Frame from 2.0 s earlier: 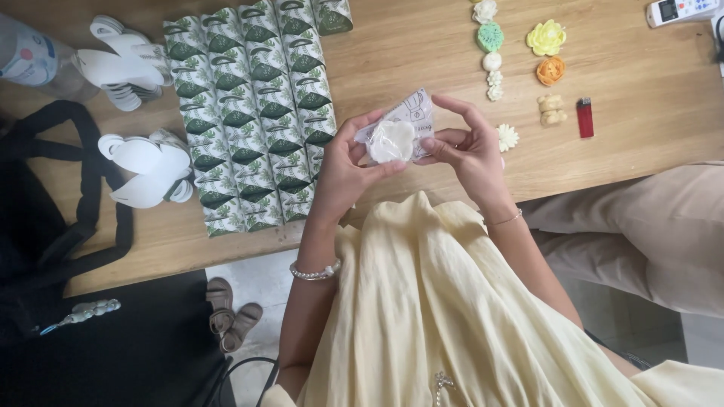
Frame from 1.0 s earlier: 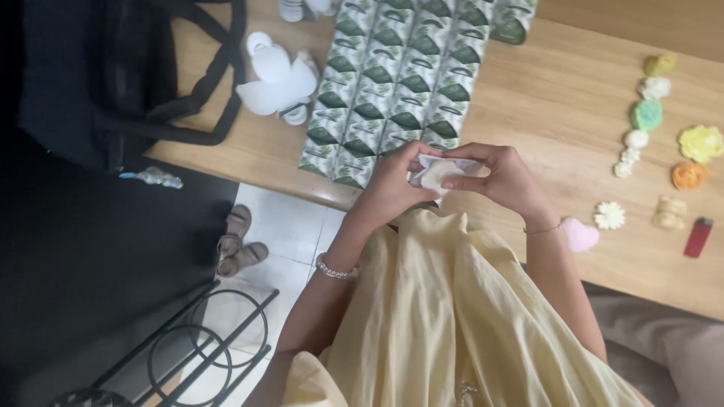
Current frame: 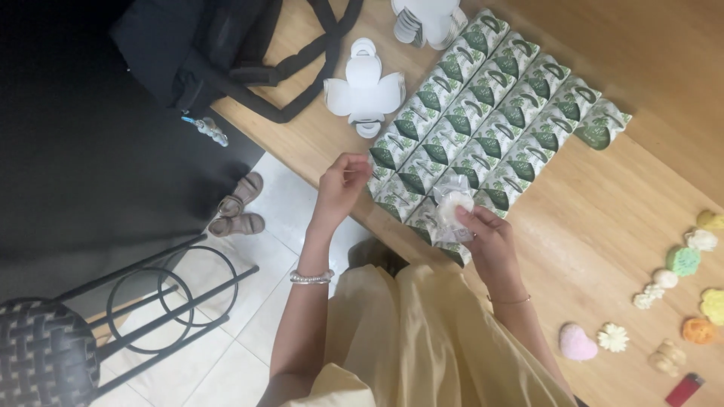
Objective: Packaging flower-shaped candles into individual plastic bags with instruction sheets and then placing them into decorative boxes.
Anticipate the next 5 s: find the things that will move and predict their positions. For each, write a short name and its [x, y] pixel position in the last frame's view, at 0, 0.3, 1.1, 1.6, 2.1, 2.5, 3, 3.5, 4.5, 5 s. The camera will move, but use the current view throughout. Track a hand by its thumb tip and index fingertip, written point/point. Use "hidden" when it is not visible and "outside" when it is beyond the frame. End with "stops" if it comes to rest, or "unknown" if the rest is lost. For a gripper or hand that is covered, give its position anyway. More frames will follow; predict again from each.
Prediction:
white candle in plastic bag: [455, 210] [460, 203] [351, 55] [360, 89] [361, 85] [352, 74] [359, 79] [355, 94] [339, 68] [330, 53]
green leaf-print folding gift box: [364, 93] [364, 93] [339, 71] [356, 74] [367, 87] [362, 88] [368, 87] [362, 92] [361, 91] [345, 70]
left hand: [364, 173]/[363, 161] [357, 173]/[357, 160] [335, 29]/[341, 16] [345, 37]/[348, 19] [350, 72]/[357, 42] [348, 80]/[357, 49] [347, 78]/[358, 50] [349, 85]/[358, 56] [352, 88]/[358, 69] [321, 59]/[331, 25]
right hand: [461, 215]/[455, 209] [467, 201]/[461, 199] [355, 53]/[363, 62] [356, 93]/[368, 106] [355, 86]/[372, 90] [357, 84]/[369, 81] [350, 114]/[353, 115] [358, 118]/[348, 97] [356, 74]/[354, 64] [353, 74]/[350, 60]

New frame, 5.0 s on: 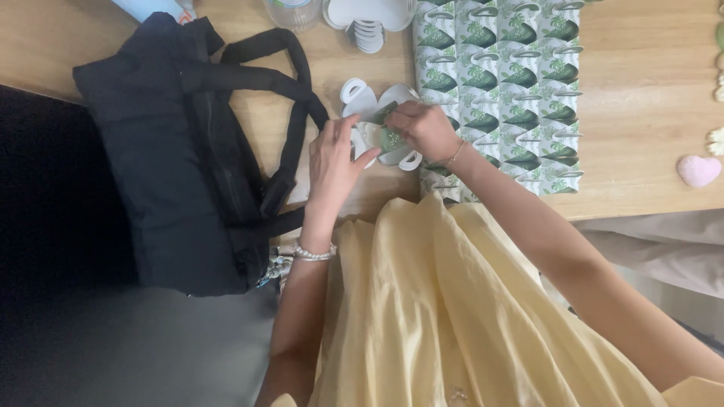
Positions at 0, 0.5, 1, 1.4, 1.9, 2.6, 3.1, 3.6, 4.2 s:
white candle in plastic bag: [371, 136] [395, 128] [566, 131] hidden hidden hidden hidden hidden hidden
green leaf-print folding gift box: [380, 131] [397, 131] [568, 134] [686, 127] [665, 125] [669, 130] [666, 127] [657, 128] [656, 127]
left hand: [375, 150]/[358, 115] [380, 139]/[366, 104] [554, 159]/[548, 87] [675, 120]/[674, 101] [670, 126]/[670, 117] [681, 132]/[676, 120] [673, 132]/[668, 118] [675, 131]/[672, 115] [658, 132]/[664, 121]
right hand: [399, 132]/[390, 124] [433, 128]/[425, 123] [592, 143]/[593, 135] [697, 132]/[706, 127] [666, 128]/[682, 114] [660, 132]/[682, 108] [667, 137]/[681, 122] [657, 137]/[659, 125] [665, 136]/[671, 118]

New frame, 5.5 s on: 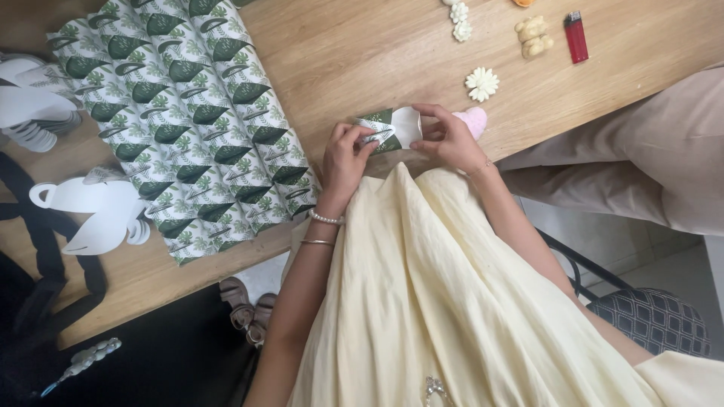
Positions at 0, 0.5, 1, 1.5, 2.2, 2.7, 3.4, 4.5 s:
green leaf-print folding gift box: [387, 130] [378, 134] [379, 134] [378, 134] [377, 136] [372, 139] [371, 149] [264, 55]
left hand: [378, 144]/[371, 133] [376, 146]/[374, 133] [372, 149]/[369, 127] [368, 145]/[365, 129] [363, 140]/[361, 133] [363, 144]/[358, 136] [352, 163]/[337, 148] [280, 297]/[277, 289]
right hand: [413, 149]/[414, 109] [391, 152]/[386, 112] [380, 151]/[376, 117] [376, 150]/[374, 118] [375, 152]/[373, 122] [384, 146]/[380, 144] [382, 144]/[379, 138] [263, 43]/[262, 38]

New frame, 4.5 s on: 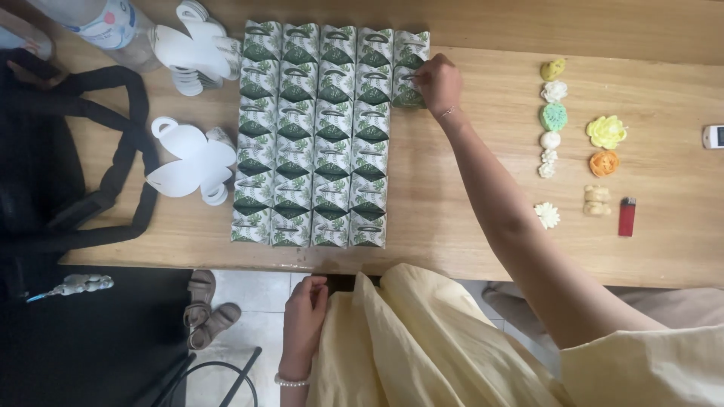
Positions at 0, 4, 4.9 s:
green leaf-print folding gift box: [409, 87] hidden [422, 97]
plastic bag with instruction sheet: hidden outside [537, 216]
left hand: [324, 288]/[322, 280] outside [511, 218]/[518, 200]
right hand: [414, 79]/[418, 75] outside [578, 234]/[626, 201]

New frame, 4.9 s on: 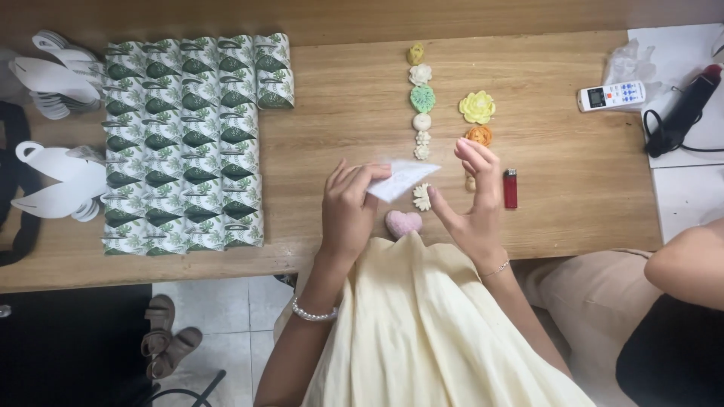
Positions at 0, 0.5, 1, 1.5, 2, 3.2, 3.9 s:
plastic bag with instruction sheet: [402, 179] [418, 160] [427, 166] [399, 190] [403, 216] [375, 225] [362, 170]
left hand: [381, 185]/[379, 166] [361, 179]/[355, 152] [420, 188]/[377, 146] [401, 188]/[401, 173] [405, 211]/[406, 197] [370, 219]/[378, 200] [358, 187]/[357, 180]
right hand: [437, 187]/[461, 147] [430, 188]/[458, 147] [438, 194]/[454, 167] [412, 188]/[416, 162] [420, 185]/[420, 180] [385, 221]/[381, 210] [379, 218]/[386, 199]

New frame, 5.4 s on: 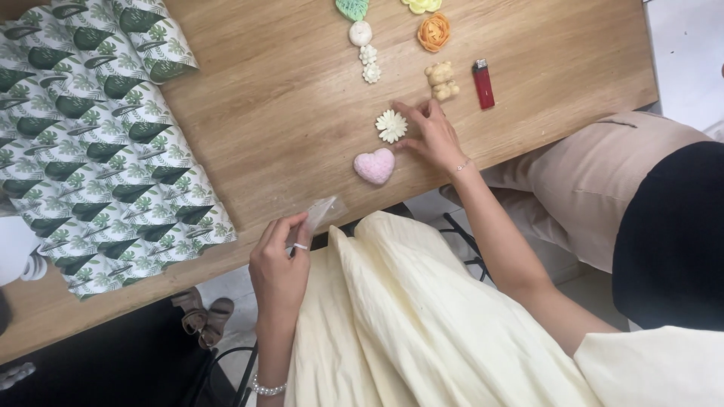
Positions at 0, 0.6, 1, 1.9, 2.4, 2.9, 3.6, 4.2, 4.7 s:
plastic bag with instruction sheet: [317, 217] [316, 224] [311, 240] [252, 259] [256, 272] [261, 268] [336, 259] [343, 256] [329, 267]
white daisy candle: [391, 125] [413, 136] [360, 163] [293, 197] [301, 198] [324, 185] [305, 215] [307, 204] [289, 214]
left hand: [306, 225]/[301, 215] [302, 233]/[300, 221] [299, 243]/[298, 231] [242, 254]/[243, 246] [238, 258]/[241, 253] [243, 252]/[246, 247] [344, 255]/[332, 246] [358, 252]/[347, 243] [340, 265]/[328, 254]
right hand: [397, 150]/[392, 102] [403, 153]/[421, 120] [361, 172]/[379, 112] [355, 154]/[304, 148] [357, 157]/[318, 133] [386, 155]/[319, 157] [375, 152]/[322, 139] [383, 142]/[315, 155] [370, 155]/[305, 163]

